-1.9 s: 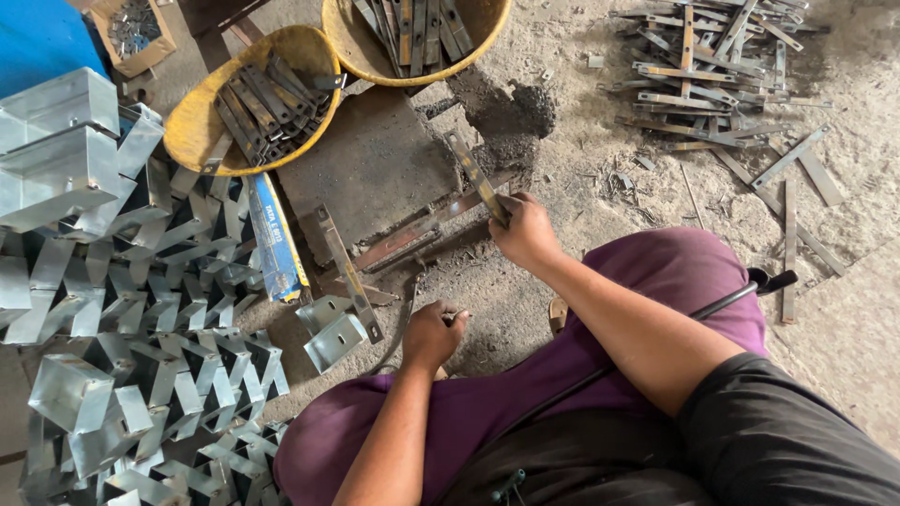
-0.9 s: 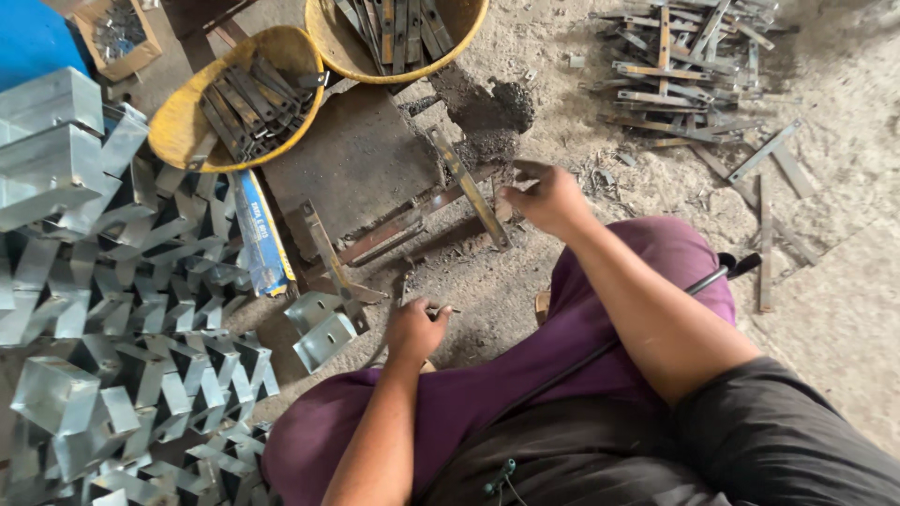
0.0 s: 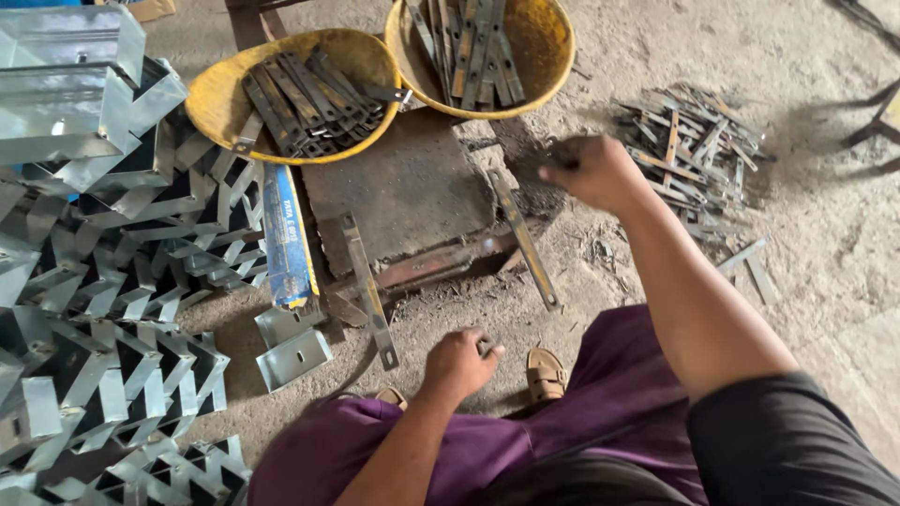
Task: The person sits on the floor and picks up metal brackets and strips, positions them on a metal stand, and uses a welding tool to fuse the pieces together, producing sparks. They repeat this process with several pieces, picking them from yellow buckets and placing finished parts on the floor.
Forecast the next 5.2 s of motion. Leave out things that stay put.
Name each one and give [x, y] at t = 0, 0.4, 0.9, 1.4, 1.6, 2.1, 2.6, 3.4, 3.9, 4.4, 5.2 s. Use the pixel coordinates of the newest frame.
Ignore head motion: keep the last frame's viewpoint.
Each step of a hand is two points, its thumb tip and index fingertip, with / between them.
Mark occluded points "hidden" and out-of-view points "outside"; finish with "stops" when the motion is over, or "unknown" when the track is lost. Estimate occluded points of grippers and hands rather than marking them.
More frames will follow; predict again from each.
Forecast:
long perforated metal strip: hidden [503, 64] [502, 43] [502, 190] [469, 245] [433, 249] [426, 250] [448, 253] [433, 259] [435, 259] [442, 248]
left hand: [503, 350]/[486, 347] [505, 356]/[489, 355] [510, 354]/[493, 340] [463, 291]/[474, 267] [454, 269]/[469, 244] [432, 260]/[435, 235] [429, 261]/[432, 241] [430, 272]/[435, 239] [371, 279]/[389, 250] [373, 277]/[389, 250] [456, 284]/[453, 246]
right hand: [538, 171]/[556, 149] [486, 99]/[503, 89] [501, 82]/[516, 49] [548, 260]/[547, 220] [526, 334]/[519, 292] [485, 367]/[463, 330] [485, 380]/[457, 343] [528, 327]/[509, 298] [502, 255]/[473, 212] [500, 250]/[475, 213] [752, 303]/[811, 301]

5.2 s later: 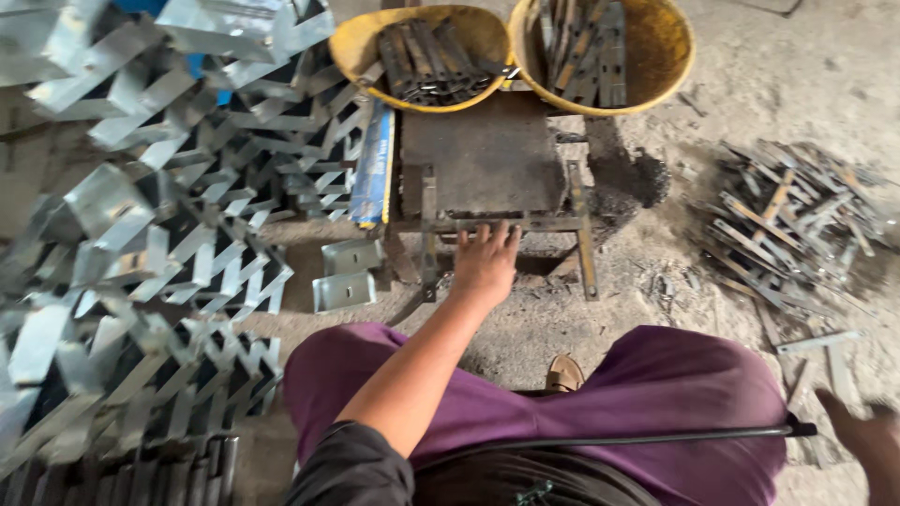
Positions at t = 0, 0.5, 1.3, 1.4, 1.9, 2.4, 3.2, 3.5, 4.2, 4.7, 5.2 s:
welding electrode holder: [802, 427] [831, 435] [785, 364] [789, 362] [775, 352] [781, 353] [776, 354] [776, 357] [759, 356] [738, 379] [395, 399]
right hand: [801, 375]/[869, 395] [831, 385]/[802, 377] [659, 348]/[704, 323] [659, 349]/[703, 321] [657, 347]/[696, 320] [662, 347]/[703, 314] [660, 349]/[703, 317] [658, 350]/[702, 316] [649, 351]/[696, 323] [639, 351]/[687, 321] [495, 394]/[463, 364]

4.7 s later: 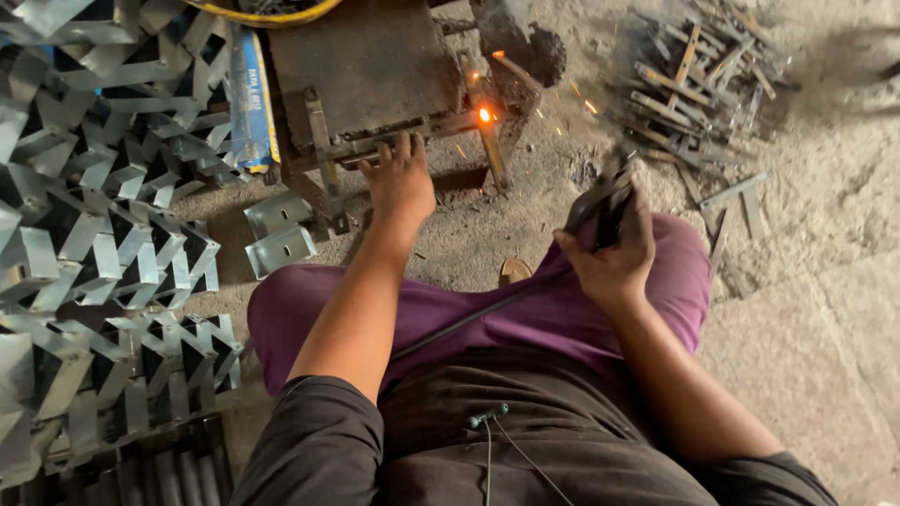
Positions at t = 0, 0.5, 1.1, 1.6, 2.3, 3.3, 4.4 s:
welding electrode holder: [602, 208] [386, 273] [334, 268] [333, 266] [327, 269] [328, 268] [558, 150]
left hand: [414, 181]/[412, 133] [422, 178]/[412, 135] [430, 184]/[421, 137] [435, 178]/[425, 136] [442, 174]/[433, 132] [440, 178]/[426, 135] [423, 147]/[420, 142]
right hand: [558, 234]/[597, 194] [420, 304]/[375, 280] [363, 300]/[315, 277] [366, 300]/[314, 274] [362, 301]/[308, 277] [363, 297]/[312, 274] [529, 176]/[564, 125]

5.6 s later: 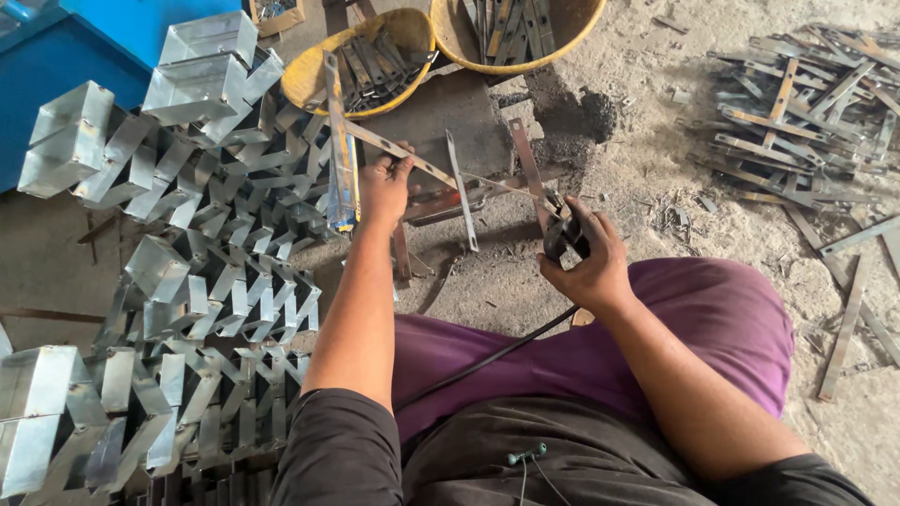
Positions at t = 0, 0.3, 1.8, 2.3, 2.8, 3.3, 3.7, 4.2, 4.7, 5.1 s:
yellow-stained metal strip: [461, 190] [465, 191] [459, 188] [459, 191] [454, 192] [404, 92] [307, 139] [347, 113] [352, 112] [358, 112]
dark flat metal strip: [339, 138] [339, 135] [360, 120] [358, 118] [348, 118] [403, 156] [452, 190] [458, 191] stops
long perforated metal strip: [399, 153] [397, 154] [398, 145] [395, 144] [390, 140] [374, 133] [372, 164] [393, 144] stops
welding electrode holder: [564, 229] [555, 229] [555, 230] [554, 232] [563, 225] [615, 211] [589, 218] [549, 231] stops
left hand: [410, 159]/[410, 149] [410, 160]/[408, 147] [413, 163]/[413, 151] [413, 157]/[403, 152] [401, 151]/[388, 153] [403, 143]/[398, 135] [405, 172]/[415, 169] [426, 160]/[422, 163] [429, 162]/[428, 163] [435, 173]/[432, 167]
right hand: [544, 259]/[570, 197] [537, 256]/[558, 201] [535, 259]/[555, 203] [534, 261]/[552, 203] [536, 248]/[564, 205] [582, 214]/[611, 196] [549, 239]/[598, 193] [524, 262]/[553, 208] stops

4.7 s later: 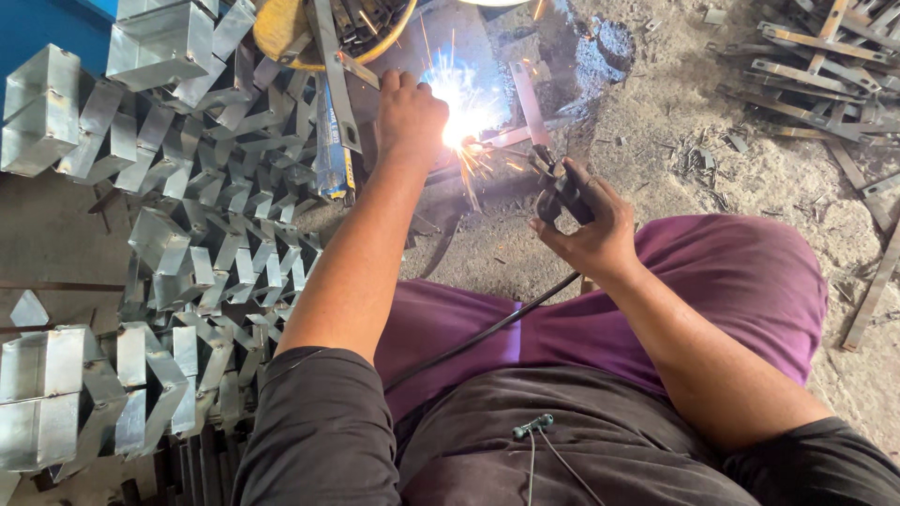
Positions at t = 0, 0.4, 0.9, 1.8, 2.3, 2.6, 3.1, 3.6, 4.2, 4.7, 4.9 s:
yellow-stained metal strip: [333, 67] [340, 67] [344, 65] [331, 70] [317, 128] [445, 79] outside hidden hidden hidden hidden
dark flat metal strip: [463, 152] [464, 153] [468, 151] [461, 150] [505, 144] [622, 267] outside hidden hidden hidden hidden
long perforated metal strip: [397, 94] [400, 93] [405, 90] [396, 90] [402, 134] [514, 145] [877, 2] [877, 2] hidden hidden hidden
welding electrode holder: [562, 188] [568, 189] [570, 186] [564, 184] outside [862, 342] [851, 358] outside stops
left hand: [428, 116]/[427, 117] [436, 129]/[432, 122] [433, 115]/[435, 115] [421, 123]/[425, 118] [443, 149]/[451, 128] [556, 194]/[581, 188] [667, 133]/[674, 110] [570, 256]/[570, 244] [599, 264]/[608, 242] [598, 260]/[605, 230] [599, 259]/[606, 230]
right hand: [538, 222]/[568, 159] [542, 223]/[573, 161] [545, 221]/[576, 158] [542, 217]/[566, 157] outside/[899, 194] [859, 310]/[811, 308] [846, 311]/[818, 328] outside [425, 114]/[436, 94] [398, 64]/[377, 33] [394, 63]/[374, 36]

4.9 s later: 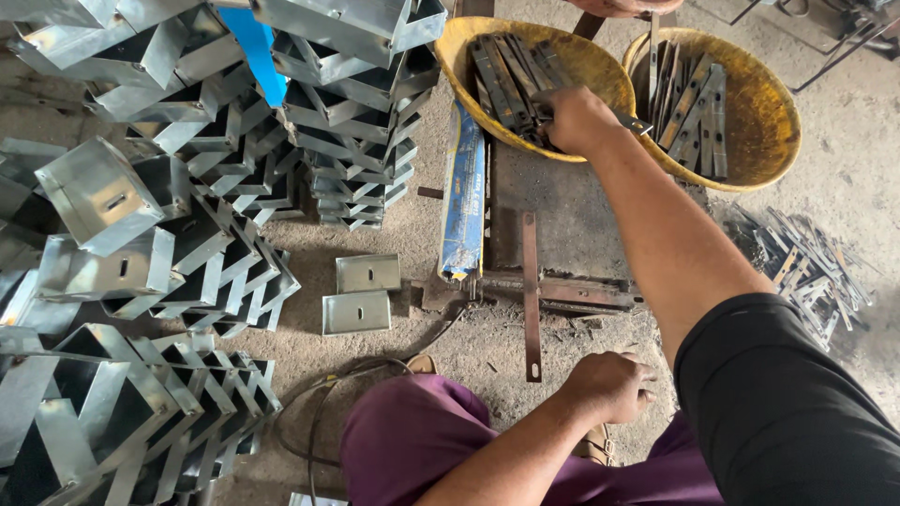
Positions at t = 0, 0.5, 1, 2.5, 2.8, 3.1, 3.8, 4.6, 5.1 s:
dark slotted metal strip: hidden [537, 77] [531, 66] [585, 104] [608, 245] [587, 295] [514, 246] [513, 255] [512, 262]
silver flat metal strip: hidden [545, 75] [538, 67] [592, 108] [611, 254] [594, 314] [682, 322] [628, 323] [628, 305]
left hand: [651, 403]/[653, 377] [656, 404]/[654, 382] [657, 400]/[655, 377] [649, 352]/[656, 355] [599, 302]/[625, 307] [592, 314]/[584, 324] [518, 281]/[497, 249] [517, 292]/[500, 254] [521, 274]/[480, 247]
right hand: [540, 132]/[535, 97] [524, 100]/[556, 90] [550, 97]/[557, 74] [628, 135]/[643, 113] [643, 336]/[643, 306] [625, 381]/[612, 358] [662, 375]/[647, 355] [626, 379]/[614, 359] [629, 360]/[621, 343]

